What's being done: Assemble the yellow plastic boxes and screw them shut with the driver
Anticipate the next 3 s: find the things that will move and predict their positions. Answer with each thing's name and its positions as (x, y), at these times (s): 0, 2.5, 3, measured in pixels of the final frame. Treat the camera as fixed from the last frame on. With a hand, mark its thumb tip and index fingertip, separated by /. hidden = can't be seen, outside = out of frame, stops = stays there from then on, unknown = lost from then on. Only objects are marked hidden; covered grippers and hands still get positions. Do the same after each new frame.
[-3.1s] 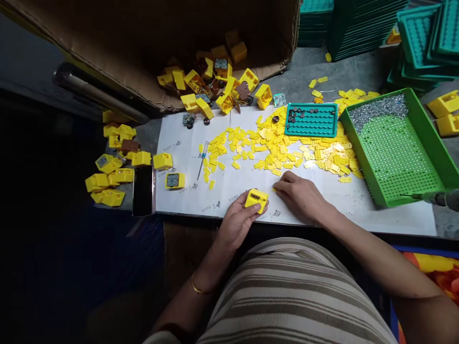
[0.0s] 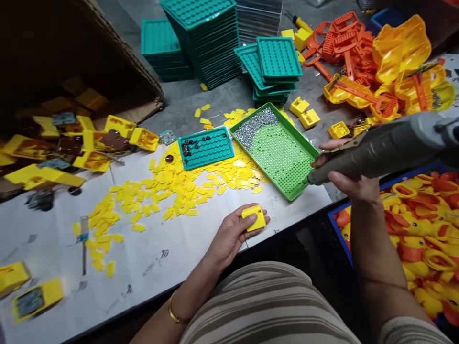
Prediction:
yellow plastic box: (253, 218) (271, 209) (267, 212)
grey electric screwdriver: (387, 149) hidden (302, 220)
left hand: (258, 215)/(257, 207) (275, 202)/(276, 203) (272, 199)/(273, 209)

